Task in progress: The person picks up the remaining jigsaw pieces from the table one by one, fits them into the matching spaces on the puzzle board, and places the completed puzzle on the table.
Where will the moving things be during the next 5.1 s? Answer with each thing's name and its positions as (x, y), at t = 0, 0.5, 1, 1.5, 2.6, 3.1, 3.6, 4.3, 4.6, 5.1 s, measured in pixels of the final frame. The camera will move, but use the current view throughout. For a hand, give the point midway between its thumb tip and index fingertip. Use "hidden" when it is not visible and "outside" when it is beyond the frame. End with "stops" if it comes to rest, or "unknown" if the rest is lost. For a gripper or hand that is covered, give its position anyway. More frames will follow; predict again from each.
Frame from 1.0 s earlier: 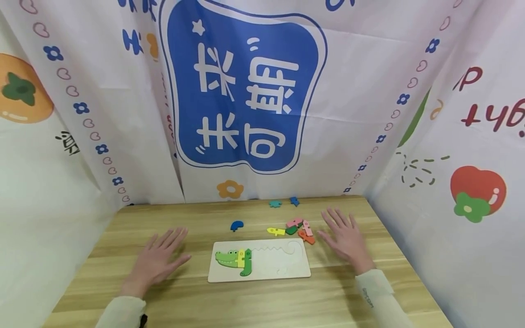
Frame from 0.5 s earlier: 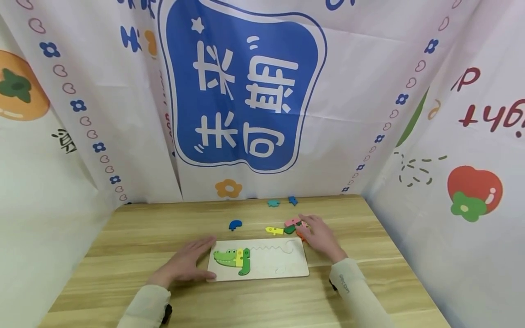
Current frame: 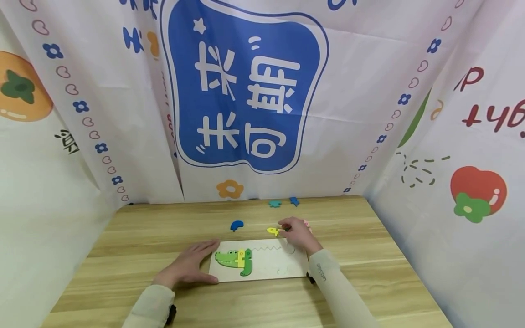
yellow jigsaw piece: (275, 231) (276, 231) (276, 231) (274, 226) (279, 214) (282, 215) (282, 216) (269, 231) (261, 241) (257, 246)
right hand: (271, 227) (271, 231) (271, 232) (269, 228) (275, 216) (275, 211) (275, 213) (262, 227) (254, 236) (250, 242)

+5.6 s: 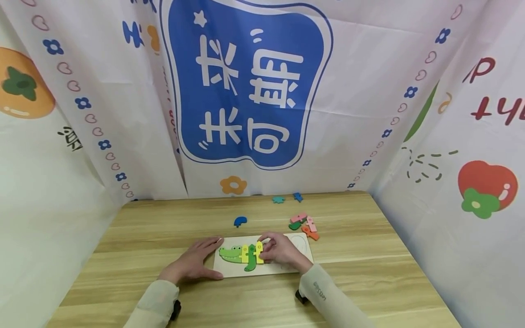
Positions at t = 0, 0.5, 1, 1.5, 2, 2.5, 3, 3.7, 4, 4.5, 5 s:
right hand: (251, 248) (250, 248) (251, 250) (250, 250) (250, 251) (252, 249) (259, 243) (280, 224) (287, 217) (301, 222) (306, 232)

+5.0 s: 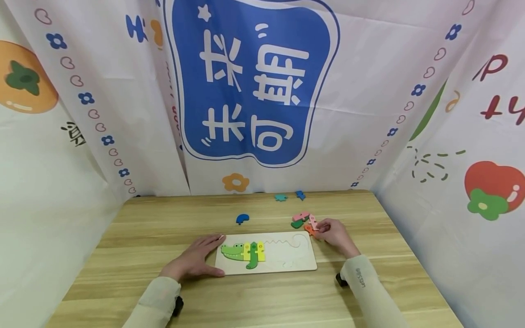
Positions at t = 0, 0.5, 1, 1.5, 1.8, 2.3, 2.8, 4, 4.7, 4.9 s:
orange jigsaw piece: (311, 231) (311, 228) (311, 220) (312, 216) (313, 217) (311, 219) (305, 220) (268, 247) stops
right hand: (308, 231) (308, 231) (307, 225) (305, 218) (305, 215) (303, 216) (297, 219) (259, 245) stops

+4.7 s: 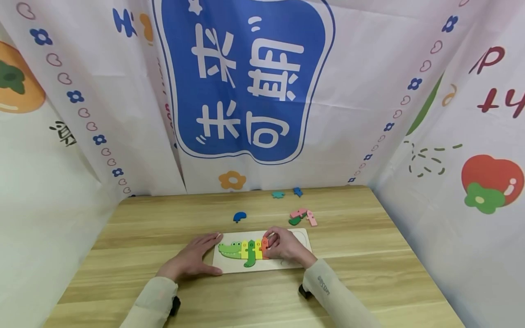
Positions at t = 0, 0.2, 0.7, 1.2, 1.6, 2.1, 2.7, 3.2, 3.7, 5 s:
light pink jigsaw piece: (312, 218) (312, 218) (312, 218) (312, 218) (312, 218) (312, 218) (311, 218) (309, 218) (309, 215) (298, 214)
right hand: (257, 246) (256, 247) (256, 247) (256, 247) (270, 233) (303, 210) (301, 218) (300, 219) (299, 216) (287, 213)

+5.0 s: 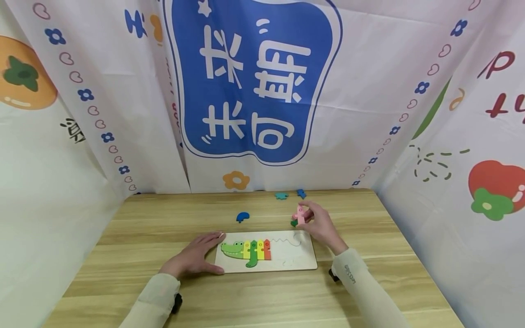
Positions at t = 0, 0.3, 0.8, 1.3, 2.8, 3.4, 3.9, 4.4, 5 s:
light pink jigsaw piece: (301, 216) (298, 218) (289, 228) (281, 240) (274, 249) stops
right hand: (291, 214) (289, 217) (280, 228) (270, 240) (263, 250) (263, 249) (270, 234) (291, 212) (288, 220)

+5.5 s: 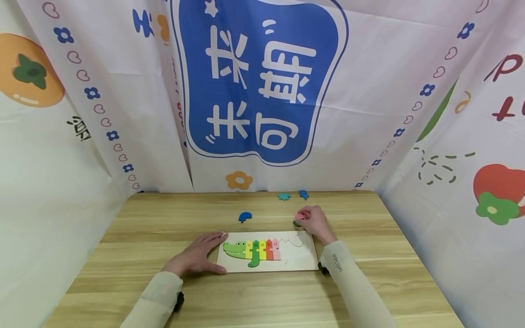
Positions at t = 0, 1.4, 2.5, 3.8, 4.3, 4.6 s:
darker pink jigsaw piece: (300, 216) (304, 210) (300, 210) (294, 218) (291, 224) (287, 232)
right hand: (289, 216) (291, 207) (290, 206) (284, 213) (281, 219) (277, 227)

